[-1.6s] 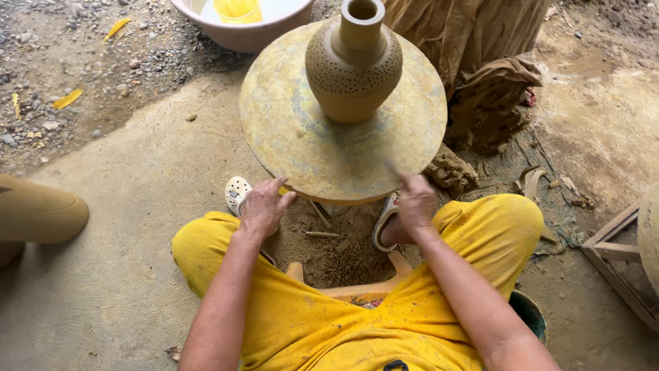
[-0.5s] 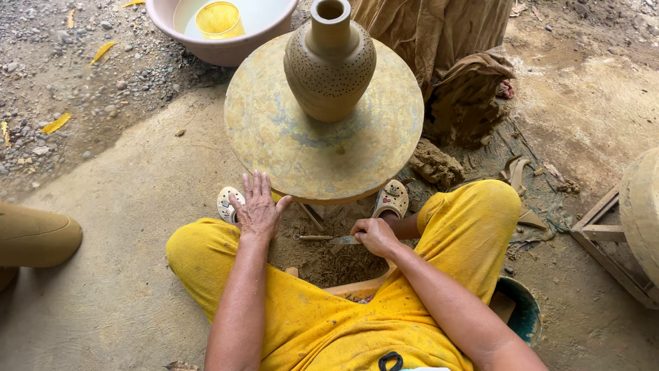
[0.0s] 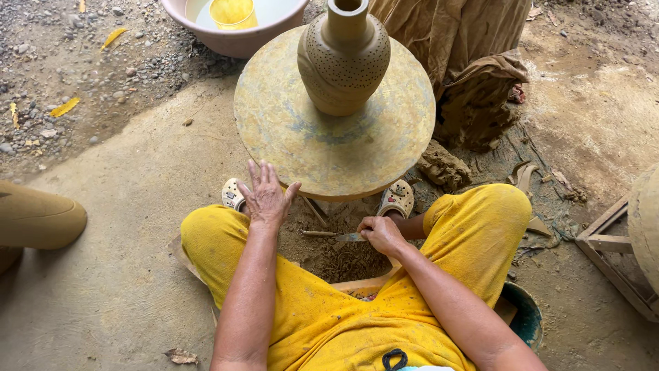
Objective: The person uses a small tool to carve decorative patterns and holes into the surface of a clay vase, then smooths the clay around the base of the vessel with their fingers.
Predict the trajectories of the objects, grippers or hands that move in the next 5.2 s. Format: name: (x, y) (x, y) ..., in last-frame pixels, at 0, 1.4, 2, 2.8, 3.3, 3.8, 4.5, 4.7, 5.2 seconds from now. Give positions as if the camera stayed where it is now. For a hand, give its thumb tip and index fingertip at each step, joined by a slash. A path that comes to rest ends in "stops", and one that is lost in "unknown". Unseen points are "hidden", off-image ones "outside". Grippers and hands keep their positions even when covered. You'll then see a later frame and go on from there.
small metal carving blade: (351, 237) (342, 242) (337, 242) (267, 142) stops
left hand: (299, 183)/(269, 163) (305, 186)/(295, 171) (301, 193)/(271, 161) (308, 198)/(280, 159) (295, 181)/(269, 152) (305, 186)/(284, 159) (295, 181)/(272, 157) stops
right hand: (361, 233)/(360, 229) (361, 234)/(362, 234) (356, 234)/(356, 236) (352, 131)/(325, 114) (350, 125)/(321, 107) (328, 125)/(309, 104) (344, 122)/(323, 104) (350, 120)/(328, 103) (343, 124)/(321, 106)

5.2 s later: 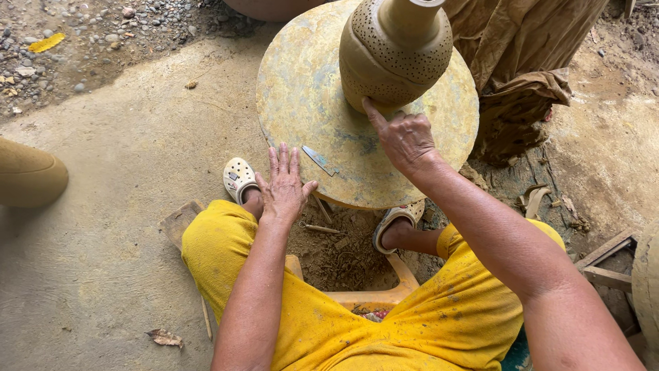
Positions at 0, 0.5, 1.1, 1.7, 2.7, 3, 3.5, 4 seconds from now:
small metal carving blade: (319, 160) (319, 160) (319, 160) (319, 160) (319, 160) (319, 160) (319, 160) (336, 167)
left hand: (318, 182)/(295, 148) (318, 184)/(294, 150) (326, 191)/(300, 156) (333, 196)/(304, 160) (340, 203)/(312, 165) (340, 203)/(314, 166) (344, 206)/(318, 170) (339, 204)/(319, 173)
right hand: (390, 126)/(368, 100) (367, 125)/(353, 96) (353, 146)/(364, 100) (338, 147)/(362, 102) (343, 140)/(364, 103) (335, 155)/(336, 139) (343, 146)/(368, 103) (344, 174)/(350, 165)

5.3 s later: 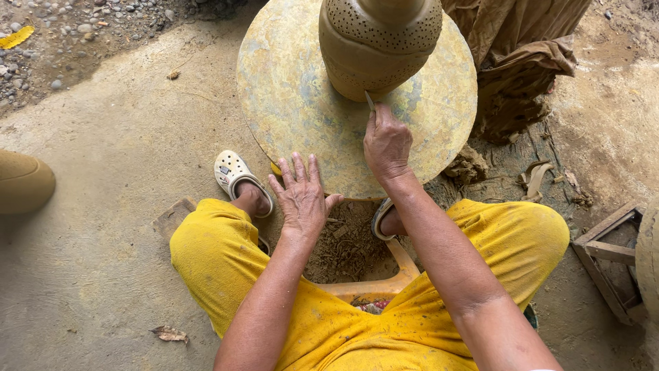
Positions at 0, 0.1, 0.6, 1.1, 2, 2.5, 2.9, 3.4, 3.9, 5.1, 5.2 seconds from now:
small metal carving blade: (370, 102) (369, 101) (371, 100) (334, 174) (334, 164) (334, 158) (334, 158) (334, 158) (334, 158) (391, 99) (390, 99)
left hand: (342, 198)/(310, 154) (343, 198)/(311, 155) (344, 198)/(311, 155) (329, 176)/(313, 155) (327, 188)/(309, 153) (312, 181)/(299, 147) stops
right hand: (373, 112)/(374, 111) (373, 112)/(375, 110) (379, 105)/(377, 108) (340, 175)/(340, 179) (336, 139)/(330, 137) (323, 206)/(339, 204) (362, 139)/(380, 109) (352, 128)/(387, 90) (346, 133)/(360, 111) (398, 106)/(398, 96) (398, 106)/(399, 96)

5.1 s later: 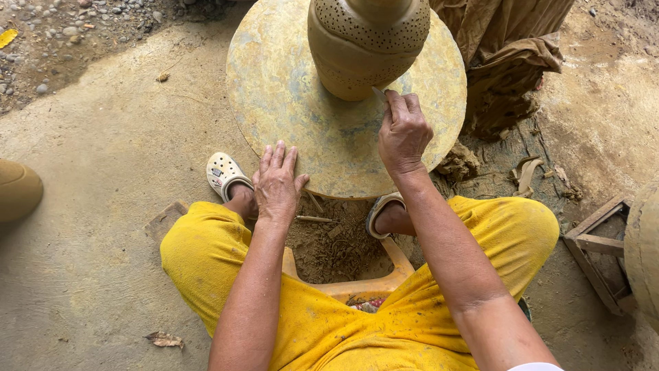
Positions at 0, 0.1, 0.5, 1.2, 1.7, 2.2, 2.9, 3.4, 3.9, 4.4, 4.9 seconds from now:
perforated clay vase: (368, 34) (368, 34) (368, 34) (368, 34) (368, 34) (368, 34) (368, 34) (370, 42) (369, 52) stops
small metal carving blade: (381, 96) (380, 96) (380, 94) (382, 95) (376, 97) (377, 93) (371, 150) (368, 180) stops
left hand: (307, 179)/(293, 147) (308, 179)/(293, 148) (307, 179)/(293, 148) (307, 178)/(292, 147) (307, 179)/(292, 147) (307, 180)/(292, 149) (308, 176)/(292, 148) (390, 97)/(314, 80) (334, 98)/(320, 92) (372, 120)/(337, 91) (377, 128)/(344, 96)
right hand: (388, 103)/(389, 93) (389, 103)/(389, 92) (386, 102)/(388, 92) (390, 102)/(390, 92) (383, 103)/(384, 96) (387, 94)/(387, 91) (390, 115)/(384, 124) (390, 177)/(393, 136) (398, 158)/(400, 141) (406, 112)/(427, 67) (397, 119)/(411, 69)

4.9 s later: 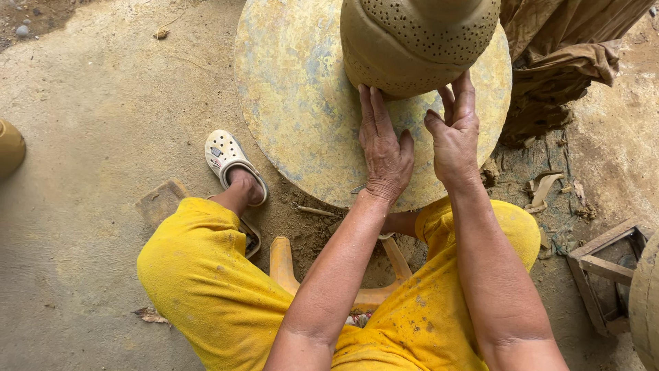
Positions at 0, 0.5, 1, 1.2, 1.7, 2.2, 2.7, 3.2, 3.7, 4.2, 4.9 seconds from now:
left hand: (404, 133)/(372, 89) (393, 109)/(330, 41) (390, 104)/(335, 36) (394, 112)/(332, 40) (386, 105)/(336, 43) (382, 103)/(340, 44) (375, 101)/(342, 47) (413, 102)/(333, 46) (393, 102)/(338, 46) (380, 98)/(331, 44) (427, 100)/(335, 63)
right hand: (431, 124)/(464, 63) (431, 117)/(461, 65) (431, 117)/(454, 69) (430, 118)/(452, 71) (430, 118)/(455, 70) (431, 118)/(455, 68) (433, 119)/(457, 68) (429, 119)/(454, 70) (430, 118)/(457, 67) (433, 117)/(458, 63) (437, 117)/(465, 77)

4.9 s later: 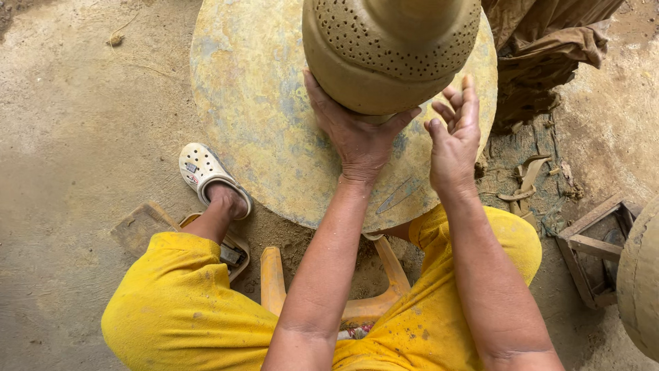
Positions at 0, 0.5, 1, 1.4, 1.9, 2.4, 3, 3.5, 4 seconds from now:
round pottery wheel: (344, 88) (344, 88) (356, 84) (357, 89) (356, 87) (358, 96) (353, 88) (349, 85) (353, 80)
left hand: (418, 110)/(308, 75) (270, 118)/(195, 98) (273, 144)/(219, 155) (297, 176)/(247, 188) (369, 208)/(312, 211) (249, 174)/(218, 174) (323, 202)/(270, 200) (257, 196)/(237, 195) (251, 182)/(233, 182)
right hand: (430, 123)/(460, 76) (399, 147)/(440, 91) (398, 144)/(437, 88) (389, 149)/(429, 95) (394, 152)/(425, 97) (410, 140)/(443, 77) (408, 152)/(440, 88) (407, 155)/(437, 89) (401, 156)/(432, 90)

